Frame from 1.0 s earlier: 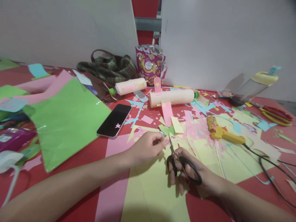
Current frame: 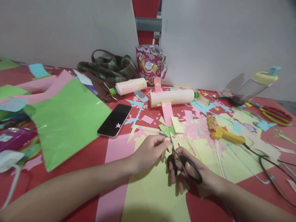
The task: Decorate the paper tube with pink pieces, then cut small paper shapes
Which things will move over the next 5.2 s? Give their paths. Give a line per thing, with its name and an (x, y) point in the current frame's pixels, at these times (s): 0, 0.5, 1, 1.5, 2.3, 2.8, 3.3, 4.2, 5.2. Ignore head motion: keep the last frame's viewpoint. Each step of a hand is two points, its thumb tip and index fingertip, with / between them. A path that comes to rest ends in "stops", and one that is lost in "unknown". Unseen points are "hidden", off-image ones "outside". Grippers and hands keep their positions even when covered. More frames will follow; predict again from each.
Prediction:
black-handled scissors: (178, 157) (178, 157) (175, 160) (174, 161) (174, 162) (174, 162) (174, 163) (179, 156) (191, 151)
small pink paper piece: (169, 142) (170, 142) (169, 144) (169, 145) (171, 145) (171, 146) (172, 147) (172, 148) (177, 161)
left hand: (171, 141)/(164, 153) (173, 142)/(169, 156) (170, 145)/(168, 158) (170, 146)/(168, 159) (170, 147)/(168, 161) (170, 147)/(169, 161) (171, 148)/(168, 160) (172, 148)/(168, 162) (175, 157)/(169, 166)
right hand: (187, 164)/(178, 163) (184, 164)/(175, 163) (178, 164)/(175, 168) (177, 167)/(174, 170) (177, 170)/(173, 169) (176, 170)/(173, 169) (177, 171)/(172, 167) (180, 161)/(183, 161) (178, 164)/(189, 155)

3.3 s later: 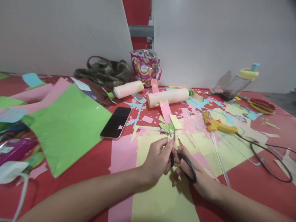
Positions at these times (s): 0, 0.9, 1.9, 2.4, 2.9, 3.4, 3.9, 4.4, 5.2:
black-handled scissors: (177, 154) (181, 148) (190, 143) (188, 142) (179, 150) stops
small pink paper piece: (173, 141) (174, 142) (179, 153) (179, 149) (169, 132) (172, 136) stops
left hand: (172, 141)/(171, 153) (174, 142)/(171, 154) (177, 149)/(172, 158) (179, 147)/(177, 159) (169, 130)/(163, 141) (171, 137)/(167, 147) (172, 137)/(167, 147) (171, 136)/(166, 147) (171, 136)/(163, 145)
right hand: (180, 160)/(175, 158) (182, 152)/(184, 152) (180, 155)/(189, 146) (179, 153)/(188, 145) (191, 157)/(181, 154) (191, 159)/(182, 156) (192, 158)/(181, 158) (191, 157)/(182, 159) (189, 156)/(183, 157)

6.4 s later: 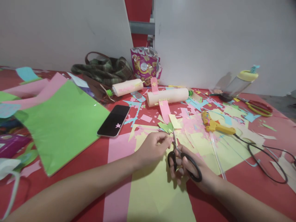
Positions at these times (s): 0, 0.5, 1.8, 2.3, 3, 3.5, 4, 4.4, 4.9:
black-handled scissors: (178, 153) (175, 155) (172, 158) (172, 157) (186, 144) (189, 144) (190, 143) (189, 144) (178, 151)
small pink paper piece: (172, 138) (170, 138) (170, 140) (170, 140) (175, 149) (178, 155) (176, 153) (179, 154) (166, 131)
left hand: (172, 138)/(167, 149) (172, 140)/(172, 152) (172, 141)/(167, 152) (172, 141)/(168, 152) (175, 146)/(170, 159) (176, 155)/(169, 166) (175, 146)/(172, 159) (179, 152)/(175, 165) (166, 130)/(162, 142)
right hand: (182, 159)/(177, 160) (175, 160)/(175, 158) (175, 164)/(173, 162) (174, 163)/(174, 162) (183, 154)/(186, 147) (179, 157)/(189, 146) (179, 155)/(190, 146) (179, 154)/(189, 147) (186, 155)/(178, 158)

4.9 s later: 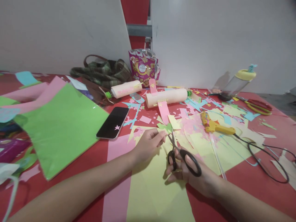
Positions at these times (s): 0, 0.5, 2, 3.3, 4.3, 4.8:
small pink paper piece: (165, 133) (169, 138) (168, 137) (168, 138) (169, 139) (170, 140)
left hand: (165, 131)/(161, 143) (170, 137)/(164, 149) (169, 138)/(162, 148) (170, 138)/(163, 149) (171, 138)/(165, 151) (172, 139)/(166, 153)

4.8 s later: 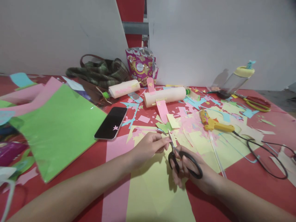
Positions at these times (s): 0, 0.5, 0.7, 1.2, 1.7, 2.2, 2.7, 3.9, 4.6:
black-handled scissors: (177, 153) (176, 154) (176, 154) (175, 156) (174, 157) (174, 157) (184, 145) (188, 145) (189, 144)
small pink paper piece: (169, 139) (169, 141) (169, 141) (169, 142) (169, 142) (169, 142) (176, 151) (176, 159) (177, 158)
left hand: (170, 139)/(165, 152) (171, 140)/(169, 154) (171, 140)/(170, 154) (169, 142)/(167, 156) (169, 142)/(166, 156) (170, 142)/(167, 156) (177, 150)/(173, 165) (177, 155)/(174, 168) (178, 154)/(171, 167)
right hand: (182, 156)/(177, 163) (180, 158)/(178, 163) (180, 159)/(177, 164) (178, 161)/(174, 164) (176, 161)/(176, 165) (175, 164)/(176, 164) (181, 153)/(184, 149) (177, 160)/(187, 149) (178, 157)/(188, 147)

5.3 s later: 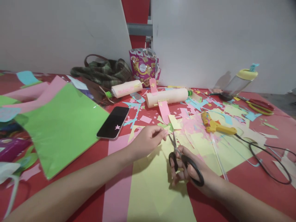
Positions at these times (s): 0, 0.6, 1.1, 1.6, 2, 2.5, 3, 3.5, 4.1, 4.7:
small pink paper piece: (166, 133) (170, 137) (171, 139) (171, 138) (169, 138) (168, 138) (168, 139) (169, 139) (170, 141) (171, 142)
left hand: (168, 132)/(163, 142) (170, 138)/(165, 148) (170, 138)/(166, 148) (171, 139)/(165, 149) (169, 139)/(163, 149) (167, 140)/(160, 149) (169, 139)/(160, 149) (171, 140)/(164, 150) (171, 140)/(166, 150) (171, 141)/(169, 153)
right hand: (193, 171)/(180, 160) (190, 168)/(179, 161) (191, 167)/(180, 163) (190, 164)/(181, 164) (190, 163)/(179, 166) (188, 162)/(178, 165) (184, 160)/(179, 167) (184, 160)/(179, 166) (183, 161)/(179, 166) (182, 162)/(178, 164)

